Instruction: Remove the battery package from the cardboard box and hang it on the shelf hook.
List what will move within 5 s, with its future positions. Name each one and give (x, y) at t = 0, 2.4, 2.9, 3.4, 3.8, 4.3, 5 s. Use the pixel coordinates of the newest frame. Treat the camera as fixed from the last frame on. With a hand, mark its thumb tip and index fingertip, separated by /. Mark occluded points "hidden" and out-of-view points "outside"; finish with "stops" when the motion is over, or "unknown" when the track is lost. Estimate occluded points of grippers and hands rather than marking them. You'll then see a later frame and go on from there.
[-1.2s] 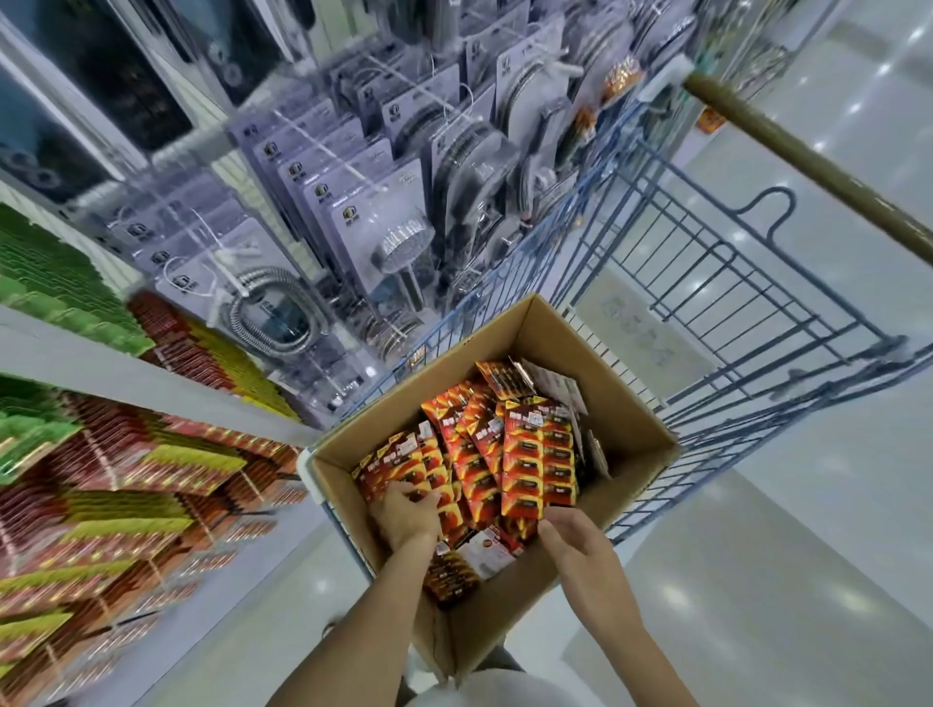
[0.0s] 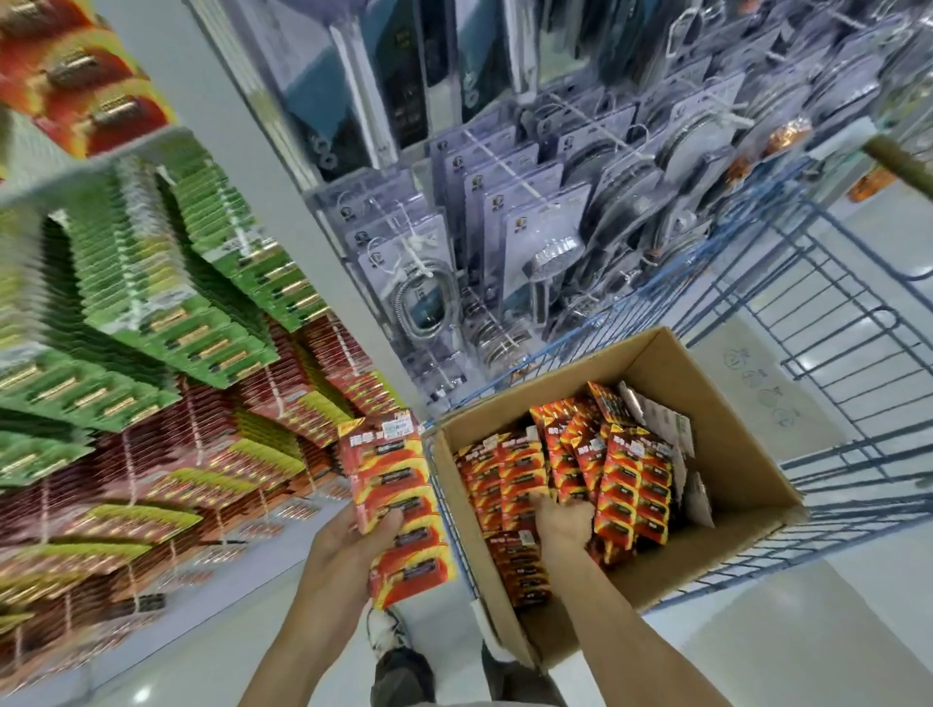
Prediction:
red and yellow battery pack: (397, 507) outside outside outside outside stops
red and yellow battery pack: (522, 478) outside outside outside outside stops
left hand: (399, 504)/(402, 485) outside outside outside outside (209, 489)/(235, 478) (570, 480)/(561, 493)
right hand: (535, 496)/(561, 498) outside outside outside outside (453, 454)/(438, 463) (652, 547)/(642, 548)

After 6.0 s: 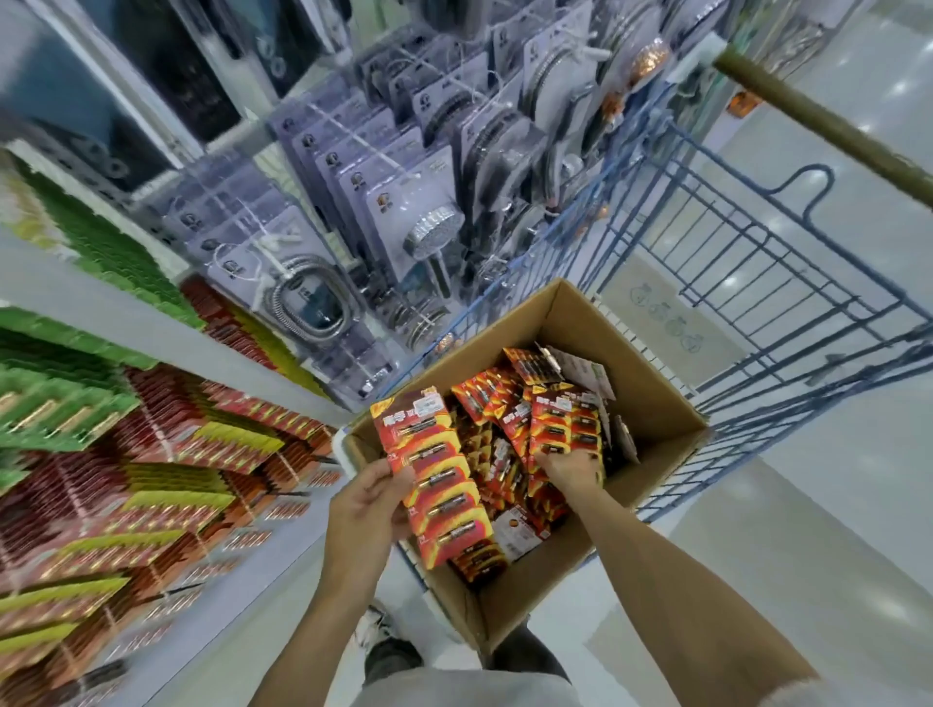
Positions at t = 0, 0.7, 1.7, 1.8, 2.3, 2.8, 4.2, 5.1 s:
red and yellow battery pack: (432, 475) (275, 516) hidden hidden hidden outside outside outside
red and yellow battery pack: (551, 437) (480, 478) outside outside outside hidden outside hidden
left hand: (406, 470)/(412, 461) (209, 516)/(235, 490) unknown
right hand: (533, 446)/(584, 451) (470, 484)/(496, 452) outside outside outside unknown

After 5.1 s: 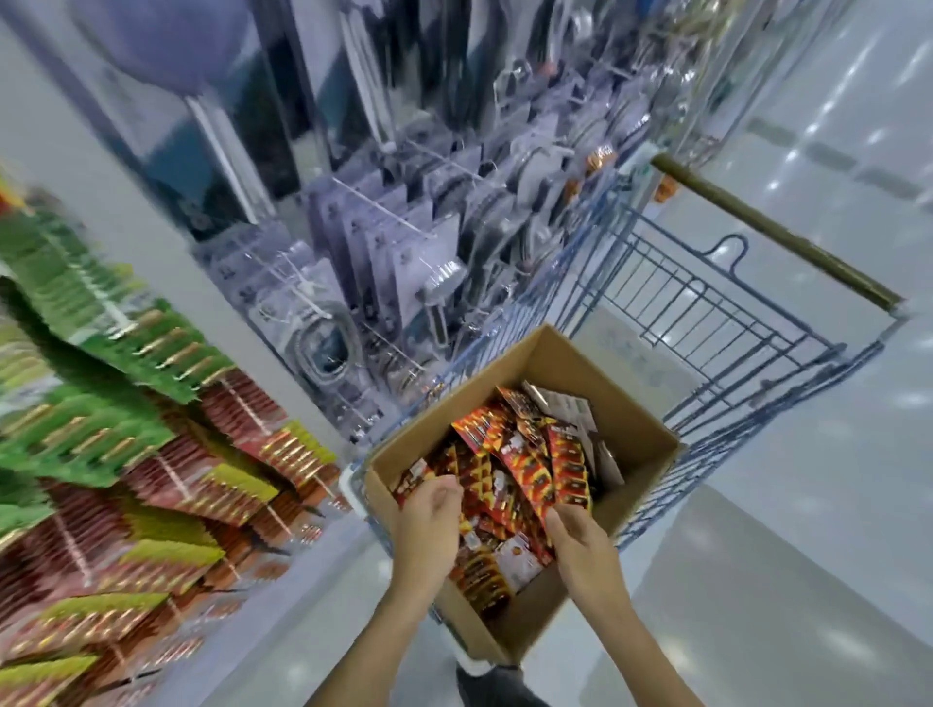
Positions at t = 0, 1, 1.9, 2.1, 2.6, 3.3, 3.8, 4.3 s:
red and yellow battery pack: hidden (441, 493) (397, 514) (352, 527) outside hidden hidden hidden
red and yellow battery pack: (478, 577) (478, 577) (475, 551) (486, 509) (179, 541) outside outside outside
left hand: (456, 484)/(466, 477) (467, 485)/(411, 493) (406, 524)/(373, 490) (370, 542)/(330, 495) outside unknown
right hand: (549, 504)/(546, 502) (569, 508)/(566, 499) (469, 515)/(475, 526) (497, 472)/(487, 474) (205, 454)/(182, 450) outside outside unknown

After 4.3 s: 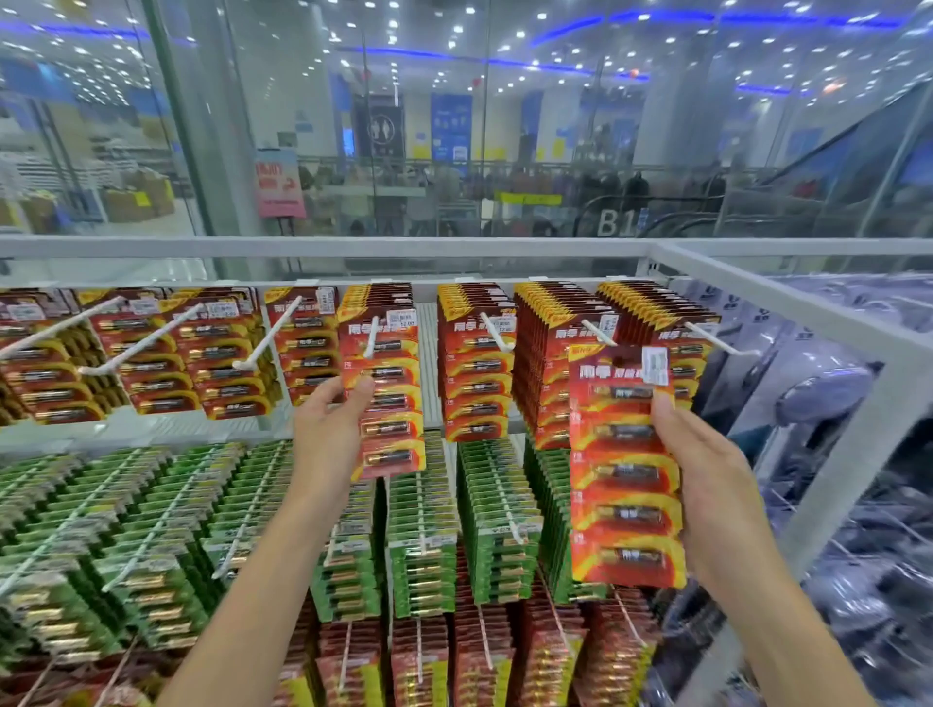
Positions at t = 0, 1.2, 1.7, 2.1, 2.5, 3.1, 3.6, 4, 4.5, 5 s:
red and yellow battery pack: (625, 464) (570, 389) stops
left hand: (372, 378)/(376, 374) (395, 494)/(406, 486) outside outside outside outside outside outside outside outside/(711, 689)
right hand: (653, 399)/(618, 404) (646, 465)/(630, 474) outside outside outside outside outside outside outside outside

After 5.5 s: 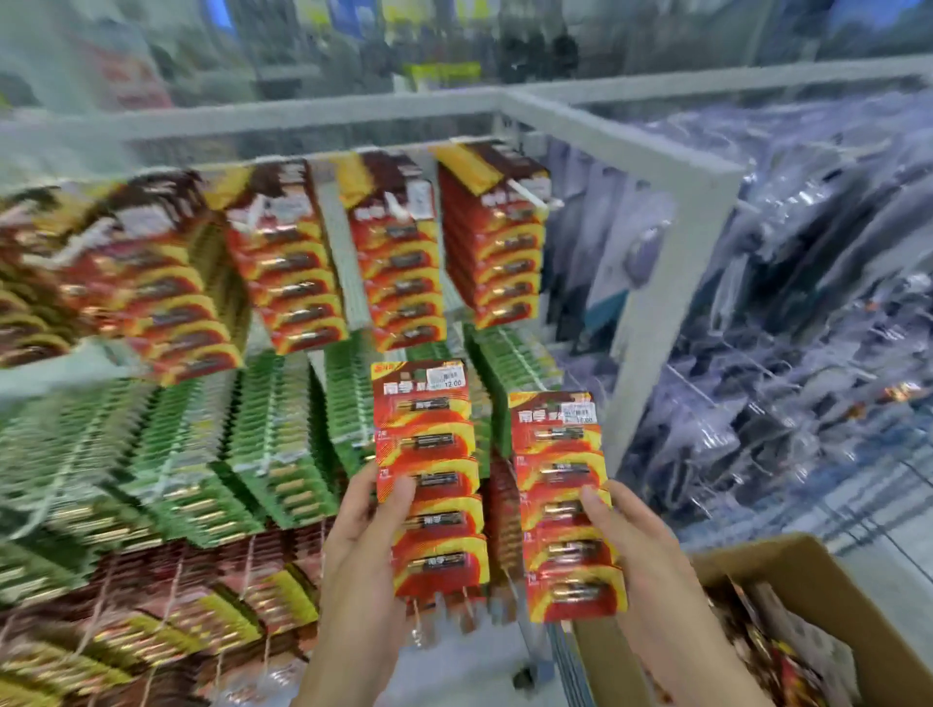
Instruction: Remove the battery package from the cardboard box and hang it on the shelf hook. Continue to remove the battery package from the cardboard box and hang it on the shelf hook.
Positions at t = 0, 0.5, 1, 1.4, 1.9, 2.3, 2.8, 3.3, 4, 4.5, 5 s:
red and yellow battery pack: (430, 478) (317, 384) (315, 362) (317, 302) (307, 302) (306, 299) (305, 312) stops
red and yellow battery pack: (566, 504) (432, 438) (470, 451) (545, 334) (563, 312) (525, 282) (513, 262) stops
red and yellow battery pack: (705, 607) (705, 607) (705, 607) (705, 607) (705, 607) (705, 607) (705, 607) (705, 607) (705, 607) (705, 605) (711, 657)
left hand: (411, 478)/(406, 453) (215, 376)/(233, 354) (199, 329)/(227, 319) (264, 282)/(284, 278) (259, 285)/(280, 282) (256, 285)/(273, 285) (249, 380)/(263, 376) (528, 579)/(542, 577) (693, 620)/(704, 652) (705, 601)/(676, 605) (711, 683)/(693, 660)
right hand: (580, 495)/(559, 481) (458, 406)/(450, 407) (485, 425)/(479, 411) (583, 313)/(554, 313) (596, 292)/(568, 294) (550, 260)/(531, 271) (546, 326)/(551, 323) (694, 574)/(682, 569) outside outside outside

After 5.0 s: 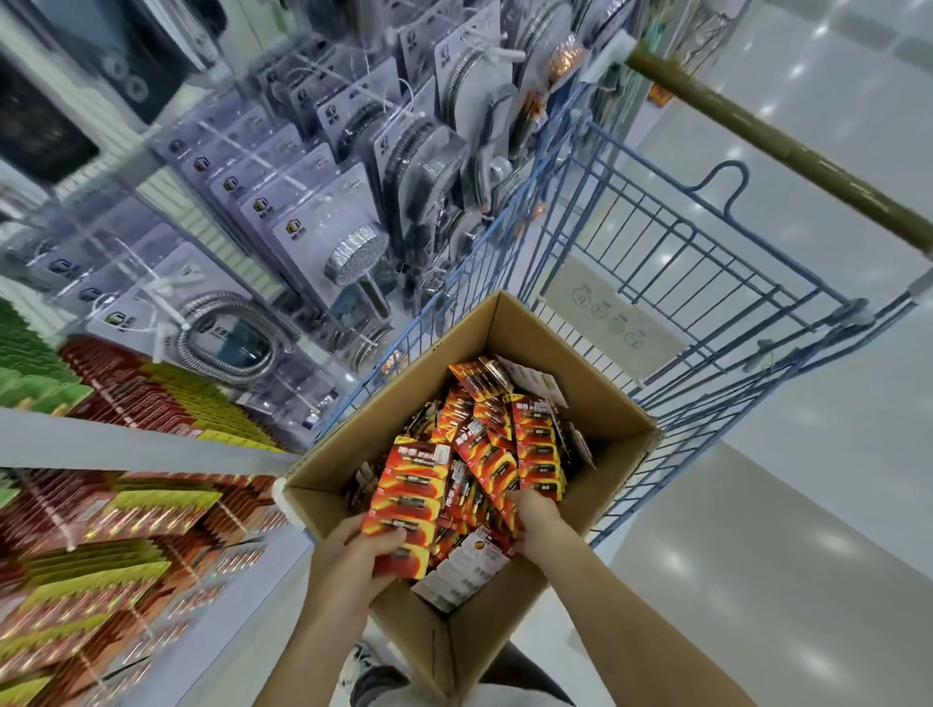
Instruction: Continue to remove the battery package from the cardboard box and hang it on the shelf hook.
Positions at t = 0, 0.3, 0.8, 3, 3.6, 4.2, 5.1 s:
red and yellow battery pack: (407, 506) (371, 536) (305, 575) hidden hidden hidden hidden
red and yellow battery pack: (491, 469) (487, 462) (495, 486) outside hidden outside outside
left hand: (409, 533)/(392, 519) (398, 582)/(378, 545) (304, 576)/(309, 544) unknown
right hand: (503, 495)/(507, 504) (480, 477)/(504, 498) (500, 491)/(509, 499) unknown

